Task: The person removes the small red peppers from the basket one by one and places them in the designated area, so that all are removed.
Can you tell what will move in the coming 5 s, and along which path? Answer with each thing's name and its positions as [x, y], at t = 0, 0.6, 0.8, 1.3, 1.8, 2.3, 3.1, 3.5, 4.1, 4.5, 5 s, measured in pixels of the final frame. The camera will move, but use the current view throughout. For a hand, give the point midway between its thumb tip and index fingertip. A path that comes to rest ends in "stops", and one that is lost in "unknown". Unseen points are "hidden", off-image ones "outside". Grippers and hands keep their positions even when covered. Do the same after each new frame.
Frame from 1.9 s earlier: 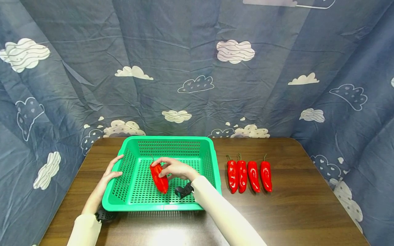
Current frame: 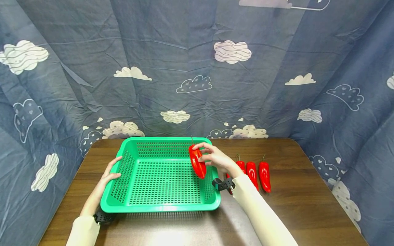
small red pepper: [198, 162] [210, 160] [214, 160] [222, 162] [233, 163] [242, 164] [257, 167] [263, 167] [271, 169] [274, 171] [276, 173]
right hand: [201, 154] [215, 152] [219, 152] [226, 153] [237, 155] [247, 156] [262, 157] [266, 158] [275, 160] [277, 162] [279, 162]

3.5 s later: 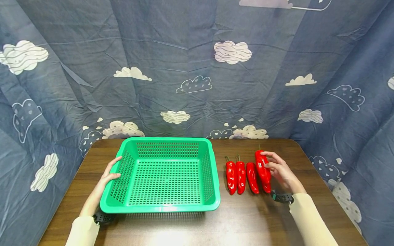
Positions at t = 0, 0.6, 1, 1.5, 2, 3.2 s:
small red pepper: [263, 167] [272, 170] [274, 172] [276, 173] [277, 176] [272, 177]
right hand: [267, 158] [276, 160] [277, 162] [279, 163] [280, 166] [277, 166]

